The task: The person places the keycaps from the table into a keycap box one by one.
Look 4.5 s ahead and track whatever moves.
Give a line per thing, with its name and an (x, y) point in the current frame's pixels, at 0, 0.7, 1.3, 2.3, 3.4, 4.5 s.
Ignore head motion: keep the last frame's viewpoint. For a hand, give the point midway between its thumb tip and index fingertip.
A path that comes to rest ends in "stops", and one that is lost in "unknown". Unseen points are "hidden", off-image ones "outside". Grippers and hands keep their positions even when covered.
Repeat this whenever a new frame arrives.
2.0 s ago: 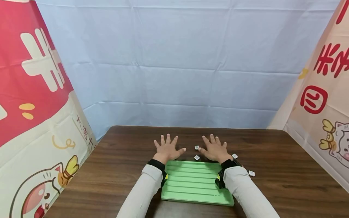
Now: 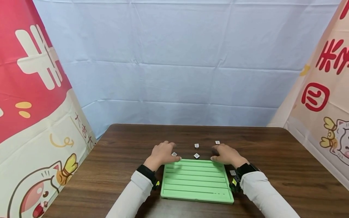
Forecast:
left hand: (182, 152) (180, 158) (177, 162) (174, 173) (170, 182) (166, 180)
right hand: (216, 154) (222, 161) (227, 167) (233, 173) (234, 176) (234, 172)

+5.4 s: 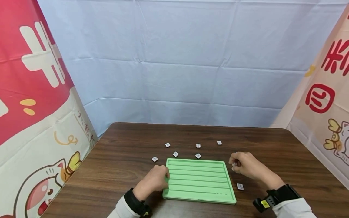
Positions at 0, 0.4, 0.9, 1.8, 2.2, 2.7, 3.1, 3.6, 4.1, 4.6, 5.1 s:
white keycap: (234, 165) (233, 163) (232, 161) (227, 162) (226, 161) (221, 161) (216, 163) (212, 162) (205, 162) (194, 162) (186, 161)
right hand: (234, 167) (234, 165) (233, 163) (228, 163) (226, 162) (223, 162) (218, 164) (214, 164) (208, 163) (198, 164) (190, 163)

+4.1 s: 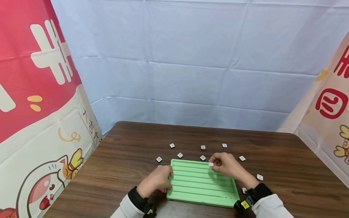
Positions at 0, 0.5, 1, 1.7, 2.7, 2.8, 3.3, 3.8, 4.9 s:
white keycap: (211, 164) (200, 164) (191, 163) (179, 159) (175, 162) stops
left hand: (175, 183) (172, 187) (172, 187) (172, 188) (172, 191) stops
right hand: (214, 166) (203, 166) (195, 164) (183, 161) (179, 164) (179, 164) (179, 163) (180, 160) (200, 163)

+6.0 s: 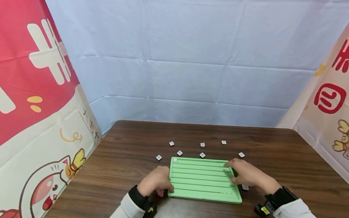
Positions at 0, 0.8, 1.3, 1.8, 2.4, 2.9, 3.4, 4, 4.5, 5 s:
white keycap: (245, 187) (245, 187) (244, 188) (243, 188) (244, 188) (245, 185) (245, 173) (243, 170) (237, 164) (233, 167)
right hand: (230, 175) (243, 186) (246, 190) (249, 189) (248, 189) (248, 186) (246, 175) (245, 170) (239, 167) (236, 168)

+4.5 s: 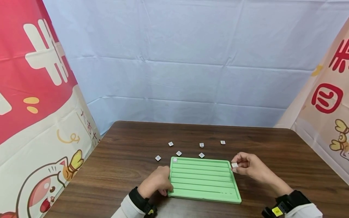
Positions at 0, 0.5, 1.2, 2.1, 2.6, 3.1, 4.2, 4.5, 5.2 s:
white keycap: (234, 165) (231, 167) (229, 168) (227, 167) (217, 166) (203, 164) (184, 160) (181, 159) (179, 160)
right hand: (237, 167) (233, 168) (232, 167) (230, 167) (220, 167) (207, 164) (188, 161) (186, 160) (184, 161)

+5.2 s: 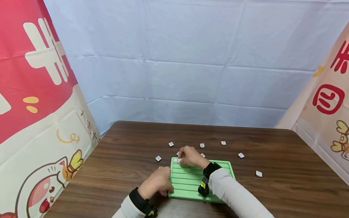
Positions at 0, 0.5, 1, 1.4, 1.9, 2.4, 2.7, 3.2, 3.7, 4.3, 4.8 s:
right hand: (184, 161) (185, 161) (184, 161) (184, 161) (185, 160) (188, 157) (189, 156) (201, 153) (201, 154) (204, 156) (204, 155)

